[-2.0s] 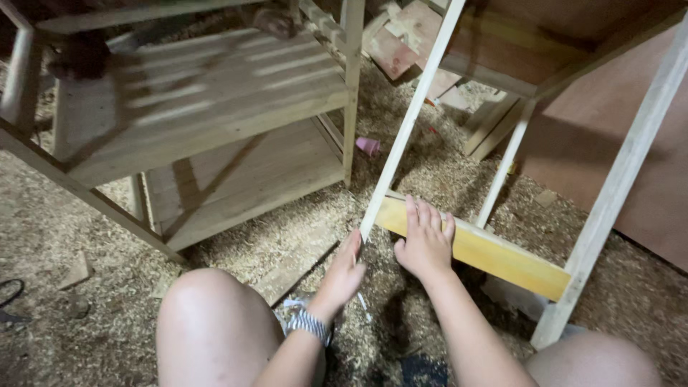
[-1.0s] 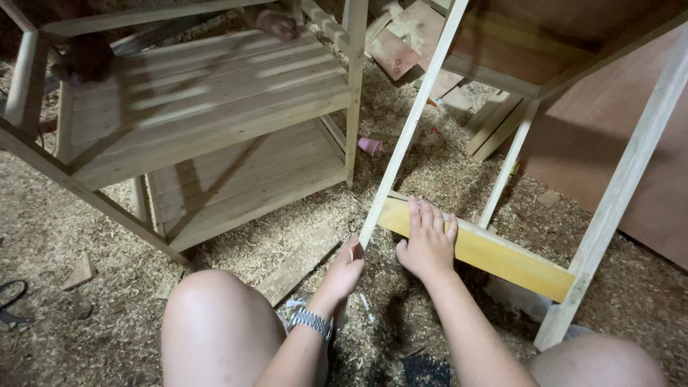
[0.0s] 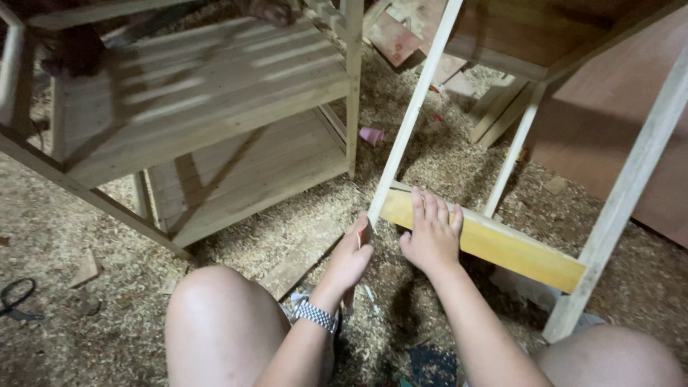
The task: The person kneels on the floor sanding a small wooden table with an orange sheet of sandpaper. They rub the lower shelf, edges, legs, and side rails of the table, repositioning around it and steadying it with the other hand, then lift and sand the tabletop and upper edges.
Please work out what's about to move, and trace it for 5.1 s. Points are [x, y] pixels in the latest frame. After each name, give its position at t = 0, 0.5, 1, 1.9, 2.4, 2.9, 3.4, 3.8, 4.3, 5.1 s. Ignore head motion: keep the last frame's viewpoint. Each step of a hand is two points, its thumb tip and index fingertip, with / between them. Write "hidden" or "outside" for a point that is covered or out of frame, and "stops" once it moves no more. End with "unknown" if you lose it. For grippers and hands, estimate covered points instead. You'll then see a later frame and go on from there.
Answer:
orange sandpaper sheet: [360, 241] [359, 236] [361, 233] [364, 273] [402, 290] [382, 280] [353, 285] [372, 288] [360, 288] [355, 289]
left hand: [367, 248]/[363, 213] [370, 243]/[366, 209] [370, 242]/[363, 208] [360, 259]/[369, 239] [388, 266]/[394, 256] [340, 214]/[361, 219] [350, 222]/[368, 229] [352, 221]/[372, 229] [353, 220]/[373, 230] [352, 215]/[372, 221]
right hand: [407, 235]/[419, 188] [408, 234]/[419, 188] [409, 236]/[421, 188] [410, 235]/[423, 191] [426, 276]/[406, 257] [384, 263]/[378, 249] [359, 242]/[356, 242] [353, 241]/[356, 234] [359, 249]/[363, 231] [362, 263]/[360, 241]

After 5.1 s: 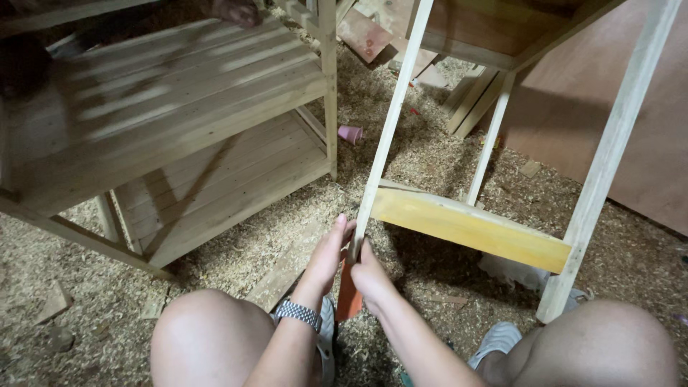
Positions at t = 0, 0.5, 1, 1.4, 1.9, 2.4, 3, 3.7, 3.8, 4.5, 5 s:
orange sandpaper sheet: [348, 291] [353, 294] [343, 302] [343, 308] [345, 304] [354, 283] [353, 299] [343, 291] [344, 293] [347, 313] [346, 303]
right hand: [353, 264]/[348, 242] [350, 255]/[349, 241] [344, 269]/[351, 240] [341, 271]/[348, 242] [346, 273]/[341, 264] [354, 251]/[343, 237] [350, 264]/[348, 230] [350, 260]/[354, 228] [351, 261]/[362, 223] [349, 278]/[358, 236] [350, 270]/[353, 237]

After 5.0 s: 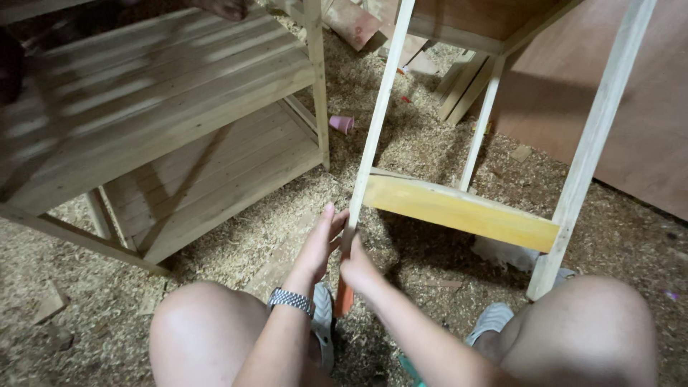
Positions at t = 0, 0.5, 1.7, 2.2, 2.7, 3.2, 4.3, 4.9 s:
orange sandpaper sheet: [343, 291] [347, 278] [363, 278] [378, 286] [387, 271] [403, 256] [399, 212] [392, 226]
left hand: [327, 206]/[348, 213] [330, 206]/[349, 213] [334, 207]/[349, 212] [372, 252]/[367, 250] [367, 232]/[366, 235] [363, 226]/[363, 224] [321, 206]/[348, 217] [320, 205]/[347, 217]
right hand: [346, 259]/[348, 227] [350, 250]/[342, 232] [357, 258]/[345, 244] [393, 268]/[375, 242] [422, 274]/[389, 231] [416, 268]/[405, 229] [378, 243]/[360, 203] [380, 256]/[351, 233]

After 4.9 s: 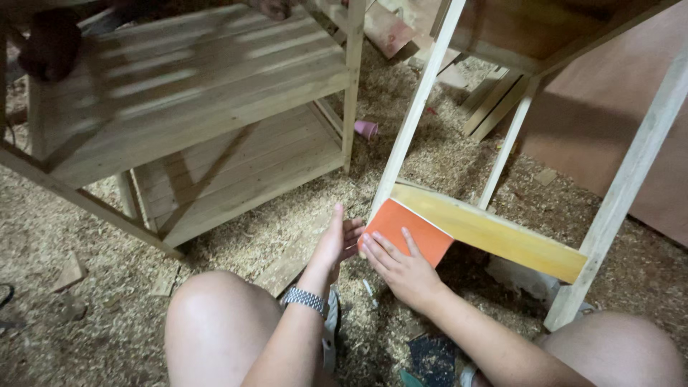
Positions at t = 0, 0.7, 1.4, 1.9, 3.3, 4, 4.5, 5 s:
orange sandpaper sheet: [406, 236] [406, 235] [411, 239] [417, 229] [417, 225] [424, 212] [427, 202] [431, 197]
right hand: [391, 265]/[365, 239] [391, 267]/[363, 240] [396, 271]/[370, 245] [394, 266]/[373, 232] [395, 260]/[371, 230] [399, 248]/[377, 214] [406, 231]/[382, 197] [407, 223]/[385, 188]

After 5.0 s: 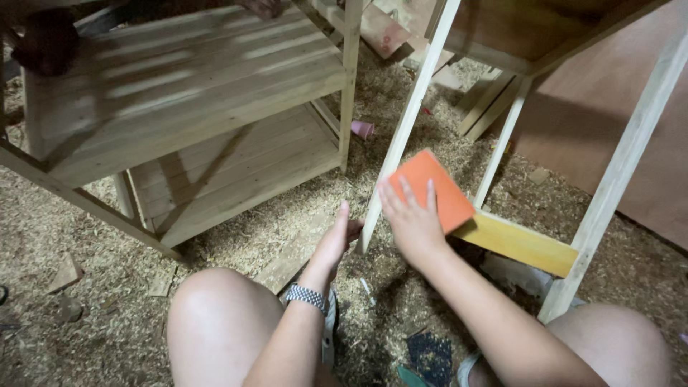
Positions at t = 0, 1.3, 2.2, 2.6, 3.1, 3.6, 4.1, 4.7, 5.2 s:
orange sandpaper sheet: [427, 196] [415, 214] [413, 271] [459, 258] [470, 247] [455, 236] [443, 228] [444, 228] [437, 226]
left hand: [341, 205]/[363, 222] [334, 204]/[350, 210] [349, 205]/[360, 215] [368, 226]/[362, 212] [371, 227]/[366, 204] [371, 234]/[365, 206] stops
right hand: [403, 222]/[382, 186] [390, 241]/[373, 206] [392, 294]/[370, 253] [458, 271]/[450, 220] [441, 261]/[431, 219] [427, 260]/[413, 219] [417, 253]/[400, 217] [419, 250]/[401, 213] [412, 249]/[396, 210]

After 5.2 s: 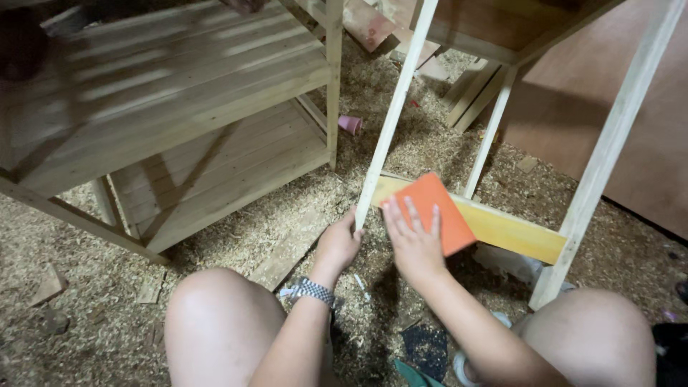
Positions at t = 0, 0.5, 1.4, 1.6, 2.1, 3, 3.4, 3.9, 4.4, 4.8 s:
orange sandpaper sheet: [428, 218] [421, 219] [437, 219] [411, 216] [460, 248] [477, 272] [474, 277] [471, 275] [426, 292] [421, 287]
left hand: [360, 230]/[355, 204] [358, 233]/[354, 208] [361, 229]/[356, 208] [361, 229]/[355, 205] [378, 228]/[368, 186] [411, 240]/[400, 203] [407, 240]/[400, 203] [403, 242]/[395, 206] [408, 247]/[406, 220] [389, 254]/[404, 245]
right hand: [404, 242]/[387, 204] [395, 242]/[381, 204] [408, 235]/[402, 192] [376, 230]/[382, 189] [423, 247]/[438, 206] [439, 269]/[461, 231] [439, 276]/[464, 239] [435, 276]/[453, 237] [432, 298]/[430, 243] [458, 283]/[435, 244]

